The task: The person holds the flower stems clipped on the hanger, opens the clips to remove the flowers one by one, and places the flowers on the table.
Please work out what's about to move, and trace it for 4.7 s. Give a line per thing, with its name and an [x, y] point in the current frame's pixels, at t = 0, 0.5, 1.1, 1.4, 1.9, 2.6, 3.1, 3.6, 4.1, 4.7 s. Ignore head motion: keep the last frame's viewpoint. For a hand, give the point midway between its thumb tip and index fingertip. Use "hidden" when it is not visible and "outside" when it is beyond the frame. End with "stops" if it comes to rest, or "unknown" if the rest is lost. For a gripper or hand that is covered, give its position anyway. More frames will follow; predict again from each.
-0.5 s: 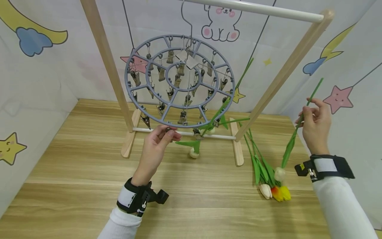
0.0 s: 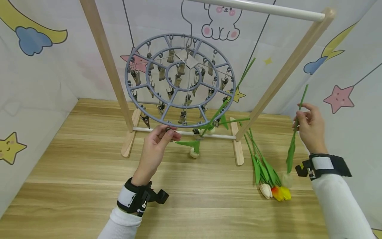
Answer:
white tulip: [295, 133] [294, 139] [280, 151] [276, 155] [270, 154] [267, 160] [268, 160] stops
left hand: [173, 130] [172, 130] [173, 129] [172, 130] [172, 130] [172, 130] [171, 130] [170, 129] [166, 127] [164, 126]
right hand: [292, 107] [285, 112] [265, 125] [261, 129] [252, 134] [253, 141] [253, 144] [255, 143] [253, 136] [231, 142]

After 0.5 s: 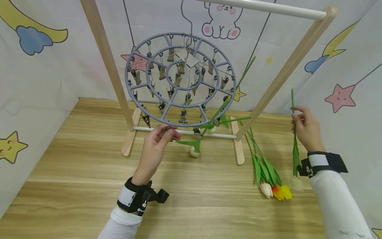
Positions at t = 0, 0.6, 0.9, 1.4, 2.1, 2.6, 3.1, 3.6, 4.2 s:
white tulip: [295, 138] [281, 151] [276, 154] [270, 154] [268, 159] [268, 159] stops
left hand: [172, 129] [173, 129] [172, 129] [172, 129] [172, 129] [172, 129] [170, 128] [166, 127] [164, 126]
right hand: [286, 111] [266, 124] [261, 128] [253, 134] [253, 140] [253, 143] [255, 142] [254, 136] [231, 141]

